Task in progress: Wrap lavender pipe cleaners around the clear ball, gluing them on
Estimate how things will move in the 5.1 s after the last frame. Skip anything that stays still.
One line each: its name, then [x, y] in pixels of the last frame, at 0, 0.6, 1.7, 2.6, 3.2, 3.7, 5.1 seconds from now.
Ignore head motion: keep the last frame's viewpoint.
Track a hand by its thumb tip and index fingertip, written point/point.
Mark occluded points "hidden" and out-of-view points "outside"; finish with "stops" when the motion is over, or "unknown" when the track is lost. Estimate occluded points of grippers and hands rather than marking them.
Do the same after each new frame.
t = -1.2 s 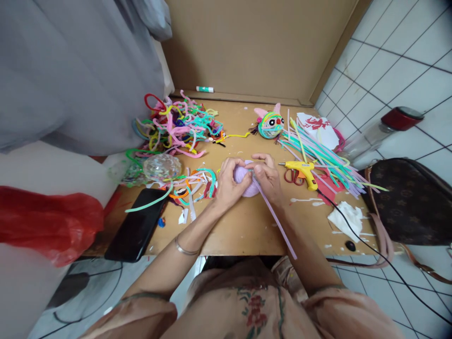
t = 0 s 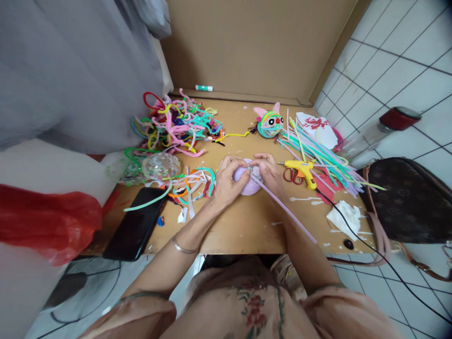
long lavender pipe cleaner: [284, 208] [290, 208] [278, 214] [271, 209] [290, 198] [287, 194] [286, 198]
left hand: [248, 171]/[247, 170] [258, 191]/[250, 167] [251, 190]/[248, 162] [250, 187]/[249, 161] [249, 187]/[248, 160] [250, 187]/[247, 160] [242, 170]/[243, 160]
right hand: [262, 165]/[248, 169] [261, 165]/[251, 165] [260, 165]/[251, 162] [248, 179]/[248, 167] [255, 173]/[253, 176] [252, 171]/[250, 174] [248, 174]/[248, 176]

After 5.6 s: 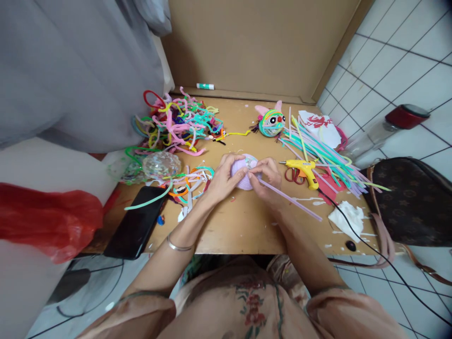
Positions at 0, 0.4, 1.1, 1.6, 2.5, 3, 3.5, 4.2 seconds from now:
long lavender pipe cleaner: [287, 198] [279, 201] [270, 210] [261, 208] [262, 205] [276, 203] stops
left hand: [246, 169]/[245, 160] [242, 169]/[242, 160] [244, 170]/[244, 161] [244, 171]/[246, 161] [240, 167]/[240, 158] [242, 167]/[242, 159] [235, 163]/[239, 159] [234, 163]/[237, 160]
right hand: [250, 174]/[249, 175] [250, 178]/[246, 175] [249, 169]/[242, 170] [257, 172]/[243, 166] [239, 181]/[240, 162] [249, 174]/[249, 174] stops

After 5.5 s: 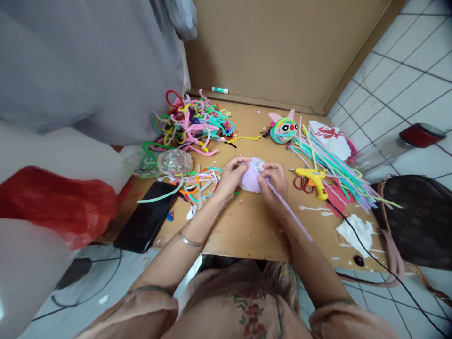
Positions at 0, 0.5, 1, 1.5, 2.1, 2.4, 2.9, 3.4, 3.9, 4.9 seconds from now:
left hand: [248, 166]/[249, 163] [248, 165]/[251, 162] [248, 166]/[251, 163] [248, 165]/[251, 162] [247, 165]/[249, 163] [248, 166]/[249, 162] [247, 164]/[251, 162] [255, 174]/[259, 162] [261, 190]/[261, 162] [262, 186]/[261, 163]
right hand: [259, 177]/[260, 179] [260, 176]/[260, 178] [259, 178]/[259, 179] [259, 177]/[259, 178] [259, 176]/[259, 178] [259, 176]/[259, 178] [260, 176]/[260, 177] [262, 175]/[262, 176] [263, 175]/[264, 177] [264, 176]/[267, 173]

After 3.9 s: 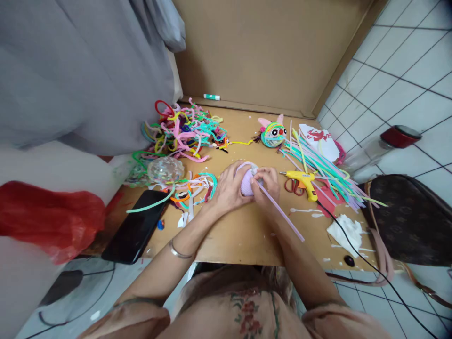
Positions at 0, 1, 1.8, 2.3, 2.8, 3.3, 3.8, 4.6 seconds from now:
clear plastic bag with green print: [131, 172] [131, 172] [131, 172] [139, 167] [133, 177] [137, 178] stops
left hand: [252, 195]/[251, 167] [253, 191]/[251, 168] [253, 190]/[254, 167] [162, 168]/[133, 156] [134, 187]/[143, 178] [209, 169]/[205, 157] [261, 176]/[262, 165] [254, 193]/[258, 169]
right hand: [253, 180]/[253, 182] [253, 181]/[256, 178] [248, 184]/[249, 173] [249, 181]/[251, 173] [248, 184]/[250, 174] [249, 181]/[250, 173] [254, 181]/[252, 173] [254, 183]/[257, 175]

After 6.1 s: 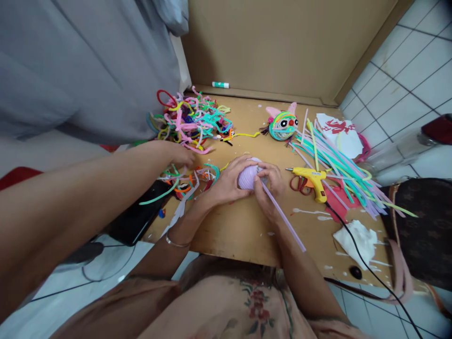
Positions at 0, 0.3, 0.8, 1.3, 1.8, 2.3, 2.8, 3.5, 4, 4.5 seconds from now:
long lavender pipe cleaner: [282, 215] [282, 215] [283, 216] [282, 215] [283, 216] [283, 217] [272, 215] [272, 213] [263, 213] [262, 213]
left hand: [253, 190]/[258, 165] [253, 190]/[258, 165] [253, 191]/[255, 160] [251, 191]/[256, 165] [254, 192]/[250, 166] [251, 192]/[248, 167] [251, 190]/[251, 165] [251, 190]/[254, 165] [253, 189]/[255, 165] [249, 197]/[247, 167]
right hand: [258, 178]/[257, 179] [258, 178]/[258, 178] [258, 179]/[257, 179] [257, 178]/[257, 179] [257, 179]/[256, 179] [257, 179]/[256, 179] [251, 180]/[255, 178] [250, 179]/[254, 178] [247, 180]/[255, 177] [246, 180]/[253, 177]

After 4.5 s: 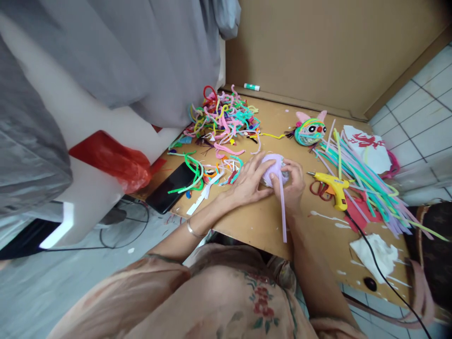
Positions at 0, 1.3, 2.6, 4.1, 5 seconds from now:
long lavender pipe cleaner: [283, 207] [282, 207] [291, 204] [312, 199] [310, 203]
left hand: [271, 191]/[274, 163] [243, 184]/[249, 153] [272, 185]/[277, 166] [271, 186]/[275, 160] [268, 187]/[275, 160]
right hand: [272, 174]/[279, 173] [272, 174]/[278, 174] [277, 174]/[281, 170] [284, 173]/[280, 175] [282, 174]/[278, 175]

